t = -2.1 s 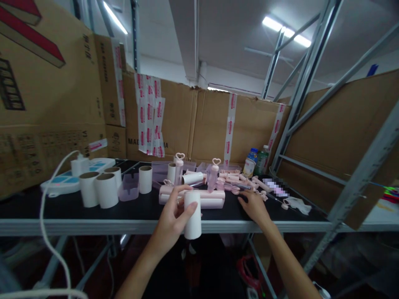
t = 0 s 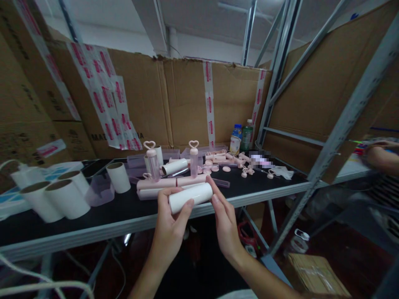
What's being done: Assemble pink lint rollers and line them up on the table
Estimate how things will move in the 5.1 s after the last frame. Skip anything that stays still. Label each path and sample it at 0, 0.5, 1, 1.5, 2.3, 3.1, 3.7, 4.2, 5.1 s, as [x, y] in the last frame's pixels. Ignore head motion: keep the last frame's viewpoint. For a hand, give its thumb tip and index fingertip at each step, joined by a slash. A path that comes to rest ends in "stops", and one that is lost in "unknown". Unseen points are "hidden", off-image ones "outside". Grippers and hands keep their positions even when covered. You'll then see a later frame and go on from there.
white lint roll: [190, 198] [128, 191] [113, 211] [115, 210] [122, 207] [136, 212] [178, 223] [189, 226] [206, 233]
pink round end cap: [211, 191] [151, 196] [123, 227] [123, 233] hidden hidden [185, 247] [191, 229] [202, 199]
pink roller frame: hidden hidden hidden hidden hidden [268, 137] [206, 225] [206, 222] [223, 228]
left hand: [193, 198]/[182, 193] [115, 182]/[110, 181] [99, 198]/[108, 191] [108, 194]/[113, 191] [120, 189]/[120, 183] [132, 193]/[136, 183] [167, 201]/[171, 203] [178, 203]/[181, 201] [212, 215]/[203, 198]
right hand: [214, 196]/[208, 178] [225, 181]/[220, 178] [228, 177]/[225, 171] [229, 176]/[227, 171] [239, 154]/[242, 151] [271, 134]/[266, 135] [204, 203]/[199, 220] [206, 205]/[199, 220] [221, 197]/[211, 212]

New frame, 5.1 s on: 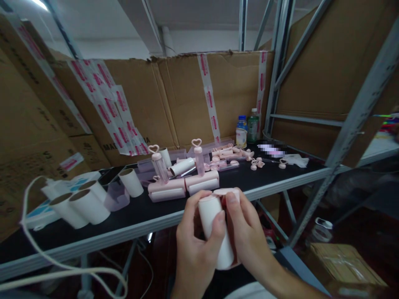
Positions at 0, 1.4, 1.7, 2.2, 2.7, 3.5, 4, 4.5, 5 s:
white lint roll: [216, 232] [220, 235] [212, 228] [168, 216] [173, 220] [175, 222] [179, 224] [182, 224] [186, 254]
pink round end cap: [208, 198] [216, 203] [206, 193] hidden hidden hidden hidden hidden hidden
pink roller frame: [232, 226] [232, 229] [228, 223] [182, 209] [188, 214] [192, 218] [195, 219] [197, 220] [215, 264]
translucent purple handle: hidden hidden hidden hidden [246, 161] [225, 206] [223, 209] [226, 208] [222, 215]
left hand: [220, 213]/[209, 196] [230, 220]/[201, 185] [217, 208]/[197, 195] [172, 196]/[177, 189] [178, 196]/[182, 199] [185, 199]/[185, 198] [190, 201]/[188, 199] [198, 201]/[193, 201] [227, 228]/[227, 206]
right hand: [228, 194]/[219, 210] [236, 195]/[218, 195] [245, 188]/[226, 178] [228, 166]/[227, 163] [244, 164]/[245, 160] [228, 212]/[222, 203] [226, 221]/[216, 211] [223, 216]/[223, 208] [215, 225]/[222, 218]

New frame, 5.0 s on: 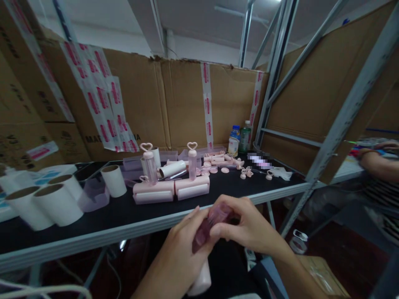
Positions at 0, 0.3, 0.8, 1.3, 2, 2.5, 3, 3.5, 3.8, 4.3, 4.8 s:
white lint roll: [173, 262] [175, 284] [168, 260] [163, 241] [167, 245] [161, 237] [200, 259] [204, 267] [193, 239] [178, 237] [188, 241]
pink roller frame: [201, 276] [189, 271] [193, 277] [171, 229] [174, 232] [196, 259] [201, 242] [201, 247] [175, 235] [153, 242] [162, 247]
translucent purple handle: [212, 223] [191, 213] [201, 213] [210, 216] [213, 217] [191, 210] [190, 215] [185, 221] [142, 221] [85, 260] [78, 279]
pink heart-loop cap: hidden hidden [230, 183] [214, 207] [216, 212] [193, 193] [190, 195] [172, 189] [85, 209] outside hidden
translucent purple roller cover: hidden hidden hidden hidden hidden hidden hidden [236, 139] [257, 158] [218, 201] [205, 227]
left hand: [216, 237]/[217, 213] [203, 214]/[200, 226] [206, 220]/[206, 227] [210, 223]/[208, 226] [214, 225]/[212, 227] [192, 214]/[195, 217] [199, 216]/[196, 215] [194, 212]/[192, 211] [132, 208]/[146, 212] [54, 255]/[88, 244] [55, 281]/[86, 260]
right hand: [206, 232]/[212, 226] [240, 172]/[238, 168] [232, 176]/[233, 182] [215, 196]/[219, 204] [216, 199]/[223, 208] [208, 156]/[212, 160] [195, 149]/[199, 147] [242, 139]/[242, 142] [264, 161]/[255, 161] [234, 197]/[217, 189] [191, 244]/[203, 207]

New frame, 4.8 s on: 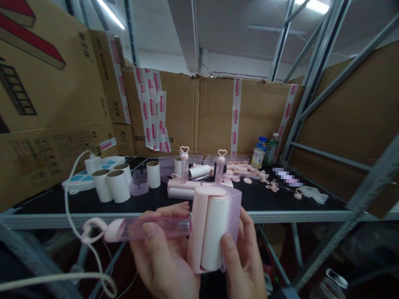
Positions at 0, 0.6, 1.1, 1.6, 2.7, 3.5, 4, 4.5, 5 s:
white lint roll: [214, 233] [212, 243] [262, 197] [252, 194] [248, 190] stops
pink roller frame: [198, 230] [204, 225] [264, 186] [253, 186] [248, 183] stops
translucent purple handle: [157, 228] [182, 203] [270, 164] [259, 170] [252, 168] stops
pink heart-loop cap: [100, 231] [153, 175] [278, 142] [263, 156] [256, 153] stops
translucent purple roller cover: [229, 226] [214, 242] [261, 200] [252, 197] [248, 192] stops
white lint roll: [118, 185] [118, 185] [118, 185] [116, 187] hidden [118, 179] [127, 179] [139, 179] [222, 212]
pink round end cap: hidden hidden hidden hidden hidden hidden hidden [246, 146] [257, 213]
pink round end cap: hidden hidden hidden hidden hidden hidden hidden [253, 150] [279, 232]
left hand: [150, 224]/[158, 219] [183, 194]/[190, 202] [166, 183]/[162, 175] [123, 183]/[106, 183] unknown
right hand: [224, 232]/[232, 205] [227, 222]/[233, 185] [274, 195]/[269, 186] [260, 191]/[257, 183] [231, 158]/[229, 160] [225, 172]/[226, 171] [222, 170]/[225, 172] [249, 145]/[250, 148] [266, 213]/[264, 218]

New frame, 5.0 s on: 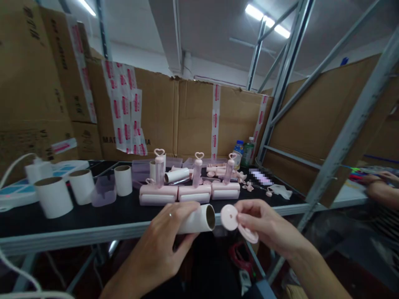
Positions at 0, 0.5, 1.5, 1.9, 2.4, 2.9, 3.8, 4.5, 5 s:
white lint roll: [195, 219] [203, 225] [189, 206] [192, 210] [201, 211] [189, 208] [168, 216] [174, 218] [179, 221]
pink round end cap: [229, 217] [220, 226] [164, 206] [165, 210] [175, 210] hidden hidden hidden hidden
pink round end cap: [248, 233] [234, 238] [220, 207] [216, 210] [221, 213] [198, 226] [172, 238] [178, 242] [184, 246]
pink roller frame: hidden hidden hidden hidden hidden hidden hidden [269, 153] [301, 180]
left hand: [191, 228]/[199, 208] [193, 233]/[224, 224] [188, 206]/[165, 206] [187, 210]/[169, 214] [196, 212]/[182, 216] [183, 201]/[179, 199] [167, 202]/[165, 196] [173, 203]/[171, 198] [184, 205]/[177, 203]
right hand: [237, 216]/[236, 221] [220, 230]/[227, 232] [223, 202]/[222, 203] [217, 220]/[214, 219] [216, 237]/[219, 221] [209, 245]/[211, 213] [234, 170]/[235, 170] [269, 155]/[268, 157] [293, 180]/[286, 180]

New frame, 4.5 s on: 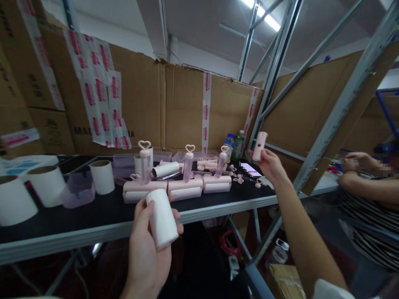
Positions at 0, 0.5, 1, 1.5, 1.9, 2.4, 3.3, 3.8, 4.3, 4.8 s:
white lint roll: [162, 218] [169, 221] [174, 223] [185, 225] [189, 232] [199, 235] [200, 233] [200, 235] [200, 235] [196, 237]
pink round end cap: [168, 243] [175, 246] [180, 251] hidden hidden hidden hidden hidden hidden hidden
pink roller frame: [259, 146] [292, 172] [210, 219] [204, 222] [209, 231] [218, 235] [216, 232] [216, 233] [216, 231] [211, 235]
left hand: [161, 202]/[158, 196] [174, 203]/[165, 201] [170, 205]/[173, 203] [182, 206]/[181, 199] [184, 208]/[180, 192] [205, 215]/[198, 204] [209, 219]/[195, 202] [217, 233]/[195, 215] [217, 234]/[195, 218] [209, 227]/[199, 213]
right hand: [259, 148]/[258, 150] [284, 172]/[277, 172] [205, 214]/[197, 216] [199, 217]/[194, 226] [203, 211]/[200, 216] [215, 200]/[209, 216] [220, 204]/[205, 205] [221, 206]/[203, 201] [217, 211]/[204, 217] [216, 208]/[199, 212]

